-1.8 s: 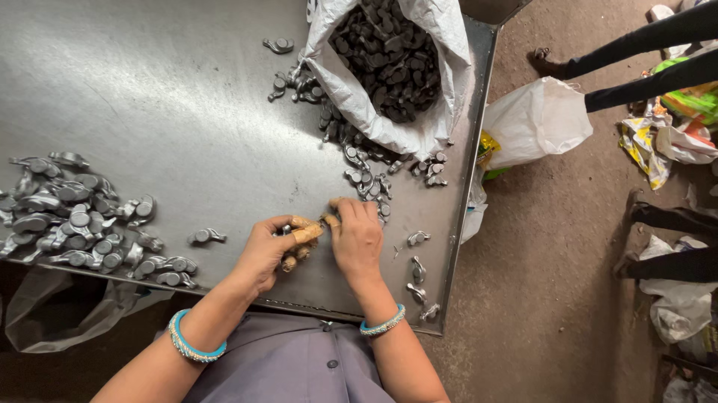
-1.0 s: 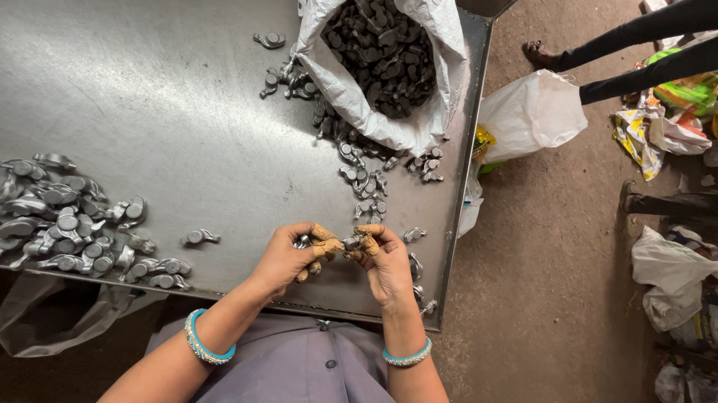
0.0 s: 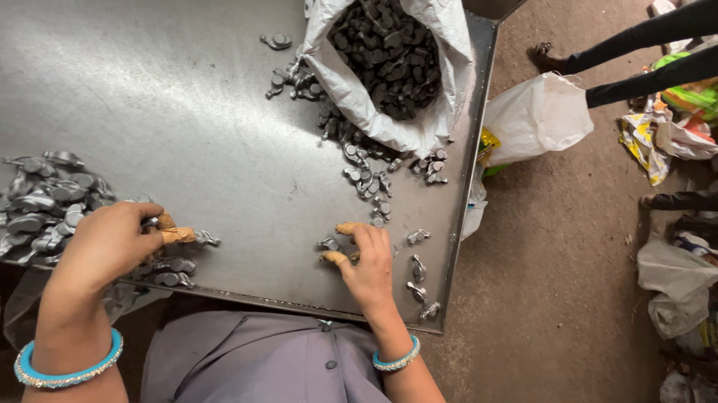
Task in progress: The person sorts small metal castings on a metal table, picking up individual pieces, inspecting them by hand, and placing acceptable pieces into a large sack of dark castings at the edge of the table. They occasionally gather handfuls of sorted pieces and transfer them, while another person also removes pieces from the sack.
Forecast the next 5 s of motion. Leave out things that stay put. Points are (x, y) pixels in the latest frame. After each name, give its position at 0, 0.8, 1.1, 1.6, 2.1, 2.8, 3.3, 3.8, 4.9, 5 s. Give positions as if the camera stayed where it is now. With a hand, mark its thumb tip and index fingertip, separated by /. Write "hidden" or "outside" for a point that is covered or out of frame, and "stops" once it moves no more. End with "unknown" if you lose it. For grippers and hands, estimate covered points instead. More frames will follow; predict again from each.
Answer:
small metal casting: (329, 243) (327, 261) hidden hidden hidden hidden hidden hidden hidden hidden
small metal casting: (149, 224) (172, 239) stops
small metal casting: hidden hidden (375, 220) (356, 241) hidden hidden hidden hidden hidden hidden
small metal casting: hidden hidden hidden hidden hidden (369, 191) (360, 229) (362, 231) hidden hidden
handful of metal castings: hidden (308, 266) (299, 245) (303, 253) (307, 250) (313, 252) (299, 243) (302, 246) hidden hidden
left hand: (168, 238)/(164, 229) (317, 218)/(334, 249) (303, 201)/(322, 240) (310, 210)/(339, 234) (313, 215)/(330, 240) (318, 214)/(338, 235) (301, 205)/(324, 227) (306, 212)/(326, 230) (363, 180)/(371, 150) (360, 177)/(371, 153)
right hand: (328, 255)/(342, 230) (348, 258)/(346, 242) (367, 233)/(383, 219) (369, 247)/(364, 235) (369, 222)/(382, 204) (364, 203)/(375, 178) (355, 248)/(369, 224) (370, 239)/(372, 226) (348, 246)/(355, 229) (358, 256)/(357, 235)

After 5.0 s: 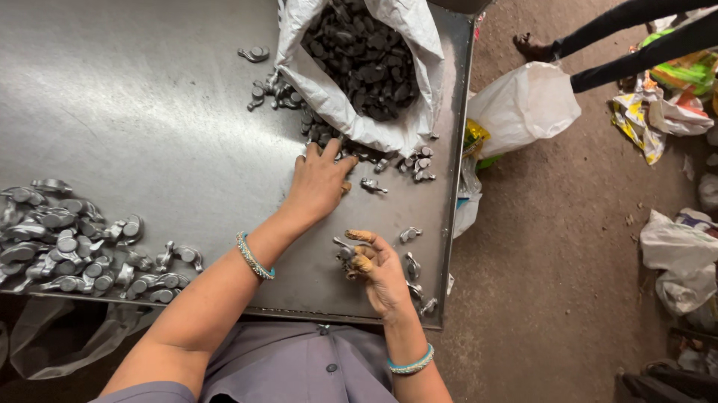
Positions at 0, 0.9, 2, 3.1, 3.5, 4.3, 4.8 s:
small metal casting: hidden hidden (329, 226) (362, 255) hidden hidden hidden
small metal casting: hidden hidden (322, 202) (322, 202) (321, 214) (344, 242) (344, 242)
handful of metal castings: hidden (305, 237) (298, 222) (307, 244) (293, 253) (304, 246) (302, 245)
left hand: (350, 180)/(359, 155) (312, 206)/(324, 219) (323, 212)/(330, 208) (328, 231)/(341, 233) (312, 236)/(318, 236) (332, 249)/(333, 249) (331, 250)/(331, 247)
right hand: (355, 258)/(353, 237) (350, 207)/(343, 187) (350, 246)/(351, 233) (368, 252)/(355, 242) (327, 221)/(329, 205) (362, 241)/(360, 233) (359, 247)/(360, 235)

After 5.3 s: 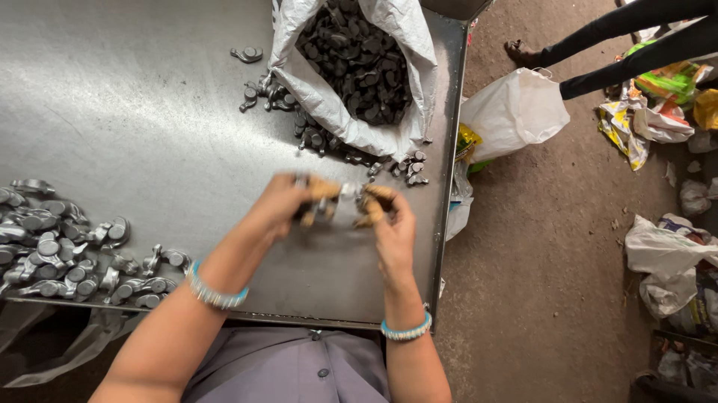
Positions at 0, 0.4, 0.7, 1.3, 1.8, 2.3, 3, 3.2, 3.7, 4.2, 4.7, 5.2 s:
white woven sack of dark castings: (355, 69) (355, 69) (353, 53) (364, 15) (375, 8) (372, 5) (360, 68) stops
heap of loose metal castings: (342, 151) (342, 151) (342, 151) (332, 124) (303, 189) (292, 201) (299, 213) (302, 212) (307, 212) (302, 203) stops
small metal casting: hidden hidden hidden (402, 188) (402, 188) (402, 188) (401, 185) (397, 196) (366, 247) (354, 255) (347, 259) (337, 268)
left hand: (334, 186)/(331, 188) (380, 122)/(369, 72) (336, 117)/(346, 99) (360, 34)/(345, 12) (368, 34)/(359, 11) (364, 40)/(355, 20) (299, 156)/(281, 101) (287, 174)/(260, 127) (281, 203)/(269, 172) (322, 247)/(335, 254) (318, 244)/(330, 255) (281, 262)/(266, 235)
right hand: (367, 202)/(368, 191) (349, 204)/(362, 182) (405, 159)/(431, 130) (329, 151)/(347, 124) (272, 136)/(281, 110) (245, 101)/(258, 70) (403, 202)/(402, 179) (393, 203)/(396, 180) (372, 249)/(378, 232) (365, 257)/(363, 239) (359, 258)/(358, 241) (340, 271)/(335, 255)

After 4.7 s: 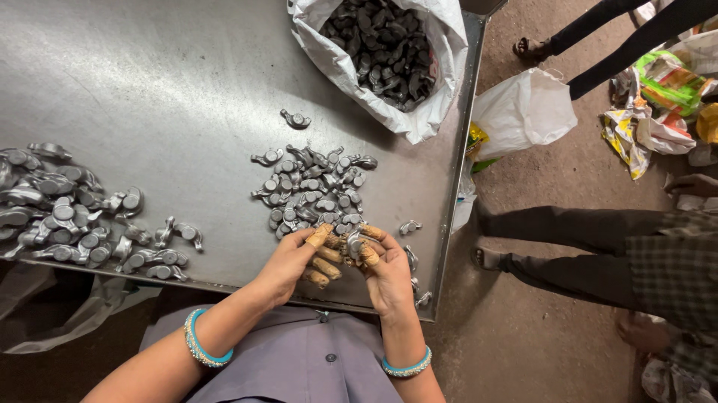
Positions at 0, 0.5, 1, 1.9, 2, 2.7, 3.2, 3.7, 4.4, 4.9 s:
small metal casting: (352, 246) (343, 254) (348, 259) (361, 258) (328, 264) hidden hidden hidden hidden hidden
handful of metal castings: hidden hidden hidden hidden hidden (278, 228) (284, 235) (319, 264) (297, 260) (300, 252)
small metal casting: hidden hidden hidden hidden hidden (344, 256) (376, 254) (337, 259) hidden hidden
small metal casting: hidden hidden hidden hidden hidden (363, 230) (363, 230) (363, 230) (366, 240) (310, 250)
left hand: (323, 230)/(334, 242) (286, 246)/(272, 218) (312, 242)/(292, 196) (329, 232)/(340, 244) (330, 231)/(344, 249) (304, 229)/(304, 217) (312, 236)/(311, 231) (325, 228)/(343, 250) (316, 233)/(329, 238) (308, 223)/(326, 233)
right hand: (363, 247)/(362, 230) (344, 258)/(340, 241) (325, 265)/(359, 248) (364, 267)/(365, 247) (359, 265)/(363, 243) (343, 264)/(355, 248) (390, 255)/(378, 246) (359, 253)/(361, 242) (377, 252)/(383, 232) (345, 247)/(355, 229)

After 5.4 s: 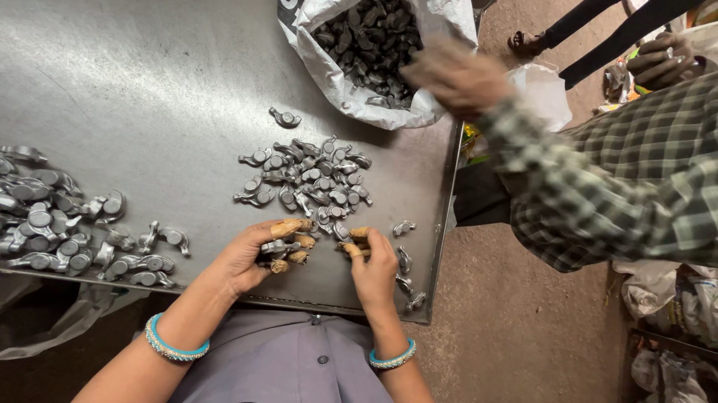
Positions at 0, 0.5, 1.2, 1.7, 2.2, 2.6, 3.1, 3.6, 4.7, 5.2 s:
handful of metal castings: (278, 249) (297, 259) (280, 250) (279, 248) (254, 230) (259, 234) (280, 247) (290, 254) (267, 240) (388, 66)
small metal casting: (342, 233) (361, 243) hidden hidden hidden hidden hidden hidden hidden hidden
small metal casting: hidden hidden (328, 225) (344, 246) hidden hidden hidden hidden hidden hidden
small metal casting: hidden hidden hidden hidden hidden (331, 235) (363, 252) (366, 250) hidden hidden
small metal casting: hidden hidden hidden hidden hidden hidden hidden hidden (357, 232) (406, 112)
left hand: (287, 224)/(306, 225) (310, 233)/(328, 235) (285, 225)/(307, 225) (285, 224)/(306, 222) (255, 205)/(281, 198) (260, 209)/(285, 203) (285, 223)/(308, 220) (299, 228)/(319, 229) (274, 207)/(297, 207) (378, 36)/(383, 26)
right hand: (352, 246)/(359, 234) (384, 243)/(379, 242) (339, 237)/(342, 216) (345, 252)/(365, 229) (309, 261)/(306, 243) (337, 245)/(332, 217) (368, 257)/(373, 243) (371, 255)/(365, 235) (364, 236)/(352, 223) (402, 138)/(411, 118)

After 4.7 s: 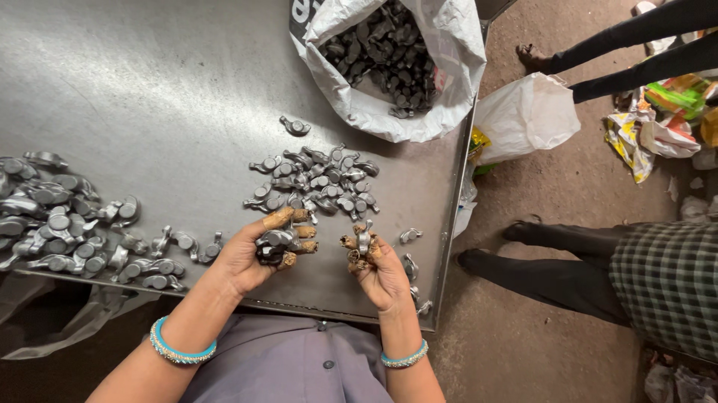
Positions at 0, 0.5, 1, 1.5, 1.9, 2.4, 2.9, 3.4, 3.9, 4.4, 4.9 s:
handful of metal castings: (275, 245) (396, 76) hidden hidden hidden hidden hidden hidden hidden hidden hidden
small metal casting: (363, 238) (414, 120) hidden hidden hidden hidden hidden hidden hidden hidden hidden
small metal casting: hidden hidden (323, 202) (372, 248) (363, 247) hidden hidden hidden hidden hidden hidden
small metal casting: hidden hidden hidden hidden hidden (337, 238) (378, 252) (330, 264) (290, 244) (315, 257) (316, 267)
small metal casting: hidden hidden hidden hidden hidden hidden hidden hidden (341, 265) (375, 258) (363, 259)
left hand: (282, 213)/(305, 213) (387, 47)/(391, 37) (268, 222)/(254, 156) (283, 225)/(274, 190) (317, 235)/(311, 218) (298, 229)/(298, 217) (317, 243)/(323, 229) (316, 231)/(332, 247) (302, 219)/(314, 227) (328, 236)/(339, 238) (328, 232)/(343, 248)
right hand: (371, 243)/(359, 230) (409, 146)/(418, 127) (328, 213)/(325, 197) (376, 259)/(376, 237) (367, 255)/(371, 237) (333, 250)/(338, 228) (390, 255)/(379, 243) (357, 256)/(356, 238) (345, 279)/(354, 253) (382, 258)/(374, 247) (373, 257)/(365, 246)

